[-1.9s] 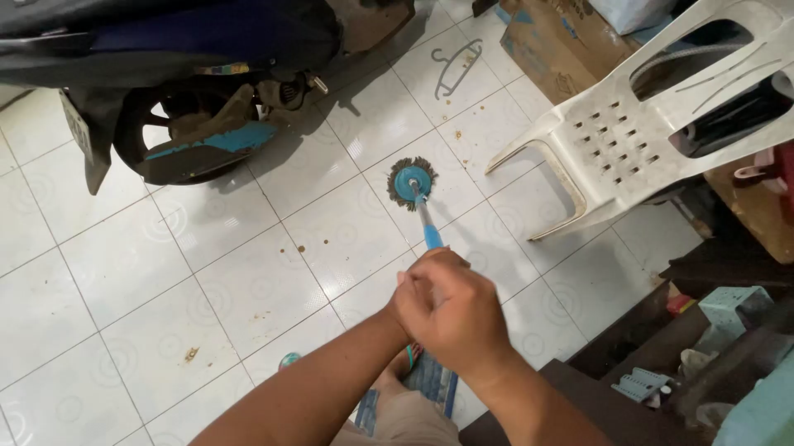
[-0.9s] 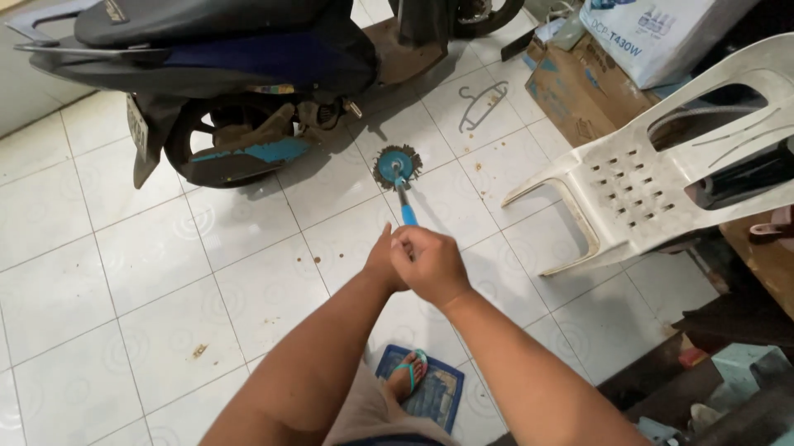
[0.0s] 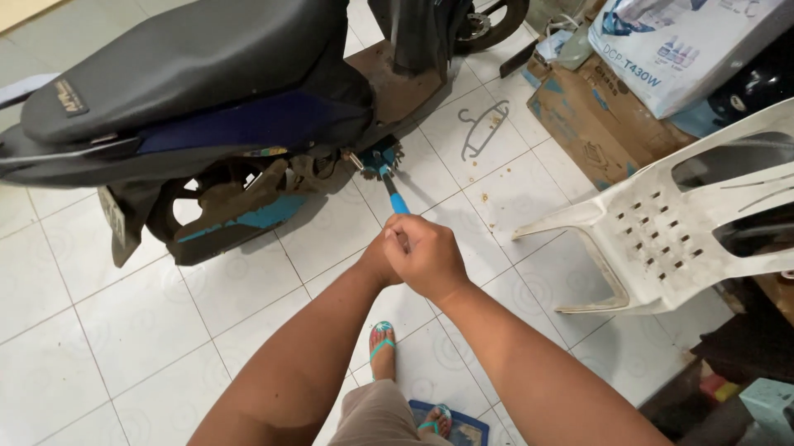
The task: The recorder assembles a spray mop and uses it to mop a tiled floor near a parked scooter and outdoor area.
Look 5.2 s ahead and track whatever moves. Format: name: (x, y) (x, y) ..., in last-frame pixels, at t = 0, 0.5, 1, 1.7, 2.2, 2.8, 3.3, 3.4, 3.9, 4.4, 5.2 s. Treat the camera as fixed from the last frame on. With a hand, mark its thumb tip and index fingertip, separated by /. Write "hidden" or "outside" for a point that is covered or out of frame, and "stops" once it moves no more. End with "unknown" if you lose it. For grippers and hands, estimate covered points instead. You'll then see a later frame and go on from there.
blue spin mop: (392, 191) (414, 189) (446, 173) (444, 199) (431, 213) (458, 179) (465, 170) (469, 163) (469, 198) (476, 204) (493, 164)
grey plastic clothes hanger: (484, 130) (484, 130) (484, 130) (484, 130) (484, 130) (484, 130) (484, 130) (484, 130) (484, 130) (485, 125) (594, 82)
left hand: (425, 264)/(430, 245) (465, 275)/(461, 256) (473, 246)/(473, 236) (489, 255)/(479, 236) (478, 259)/(471, 242) (537, 204)/(532, 182) (515, 169)/(503, 160) (502, 160)/(486, 158) (467, 160)/(455, 166) (459, 167)/(451, 170) (557, 149)/(550, 144)
right hand: (389, 234)/(390, 234) (418, 229)/(420, 224) (443, 232)/(445, 231) (480, 254)/(478, 249) (476, 257)/(472, 253) (564, 156)/(560, 154) (566, 150)/(575, 155) (573, 147)/(578, 153) (583, 167)/(582, 174) (573, 171)/(572, 178) (585, 153)/(585, 151)

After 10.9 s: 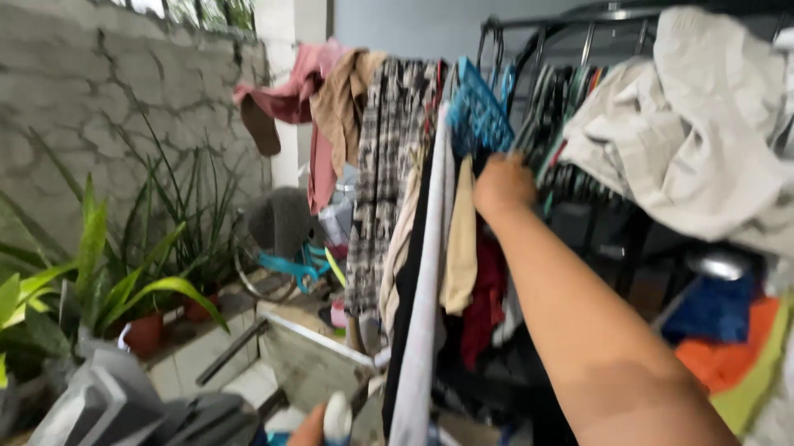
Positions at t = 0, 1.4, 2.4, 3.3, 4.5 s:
blue spin mop: (333, 424) outside outside outside outside
left hand: outside/(334, 420) outside outside outside outside
right hand: (489, 181)/(499, 172) outside unknown

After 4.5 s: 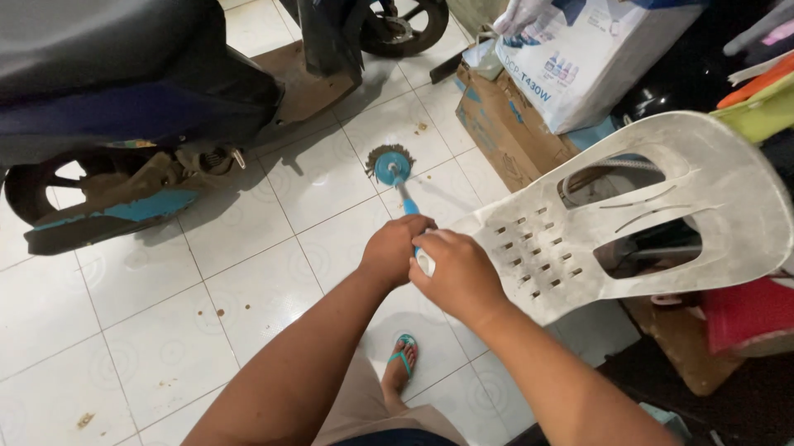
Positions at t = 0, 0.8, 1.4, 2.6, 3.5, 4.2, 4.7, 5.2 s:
blue spin mop: (406, 198) (429, 139) (447, 148) (435, 154) (459, 115) (473, 139) (459, 127) (441, 118)
left hand: (420, 256)/(433, 234) (432, 196)/(445, 179) (454, 211)/(461, 184) (443, 212)/(452, 199) (463, 169)/(473, 155) (482, 196)/(492, 180) (471, 182)/(477, 167) (454, 173)/(463, 159)
right hand: (414, 264)/(417, 242) (427, 199)/(433, 181) (431, 211)/(443, 195) (431, 212)/(442, 194) (462, 178)/(466, 159) (491, 206)/(493, 188) (477, 185)/(478, 163) (466, 177)/(465, 156)

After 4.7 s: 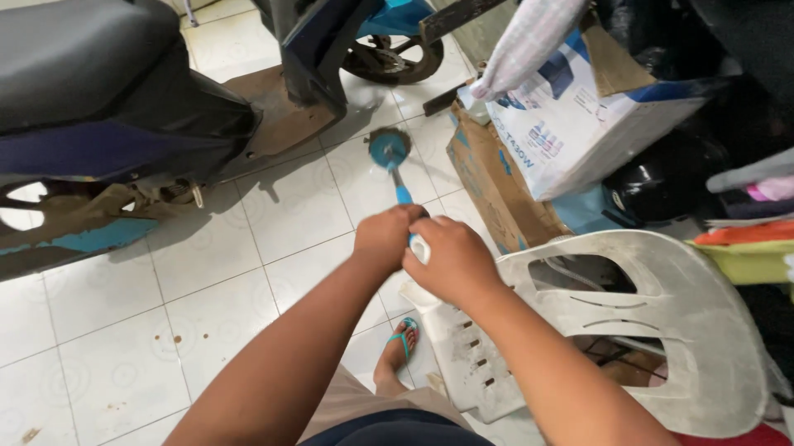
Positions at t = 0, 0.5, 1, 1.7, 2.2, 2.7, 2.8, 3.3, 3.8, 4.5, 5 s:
blue spin mop: (399, 185) (382, 173) (378, 175) (396, 112) (389, 74) (419, 113) (434, 120) (472, 164) (446, 163) (448, 135) (441, 132)
left hand: (413, 242)/(421, 225) (396, 229)/(409, 214) (396, 221)/(402, 212) (399, 174)/(414, 155) (400, 132)/(409, 117) (440, 181)/(448, 160) (460, 182)/(465, 157) (475, 224)/(483, 193) (442, 215)/(451, 202) (437, 195)/(455, 182) (433, 181)/(446, 163)
right hand: (407, 255)/(412, 229) (397, 245)/(400, 220) (391, 262)/(393, 237) (398, 184)/(401, 163) (389, 132)/(393, 109) (434, 185)/(439, 163) (449, 184)/(458, 164) (462, 218)/(471, 203) (428, 228)/(435, 210) (434, 199)/(442, 179) (409, 179)/(423, 168)

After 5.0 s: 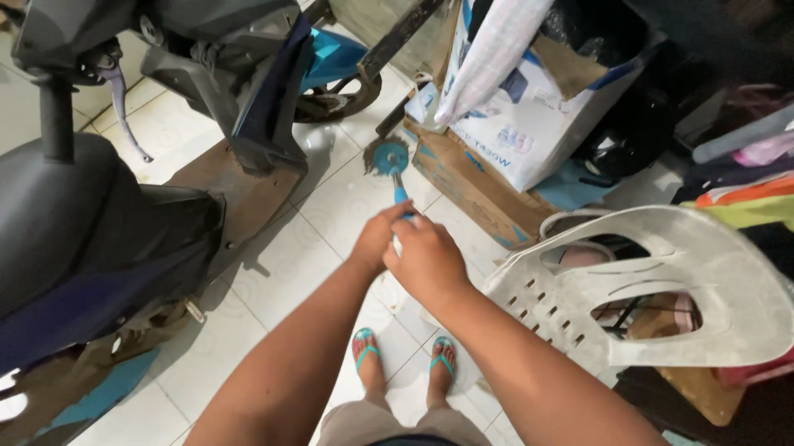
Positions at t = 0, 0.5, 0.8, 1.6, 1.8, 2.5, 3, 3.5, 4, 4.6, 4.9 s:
blue spin mop: (398, 186) (403, 175) (410, 196) (460, 317) (470, 303) (464, 299) (458, 294) (436, 291) (385, 270) (370, 245) (374, 250)
left hand: (410, 230)/(414, 207) (408, 225)/(414, 205) (416, 255)/(421, 229) (495, 375)/(502, 354) (494, 362)/(501, 341) (489, 347)/(491, 329) (479, 350)/(488, 326) (461, 351)/(470, 325) (403, 327)/(415, 302) (385, 303)/(396, 283) (391, 311)/(399, 293)
right hand: (390, 249)/(398, 231) (386, 237)/(394, 221) (400, 263)/(394, 240) (460, 386)/(477, 401) (466, 377)/(479, 381) (471, 348)/(480, 355) (462, 345)/(473, 356) (437, 355)/(446, 354) (362, 334)/(372, 330) (349, 310)/(359, 305) (345, 326)/(357, 325)

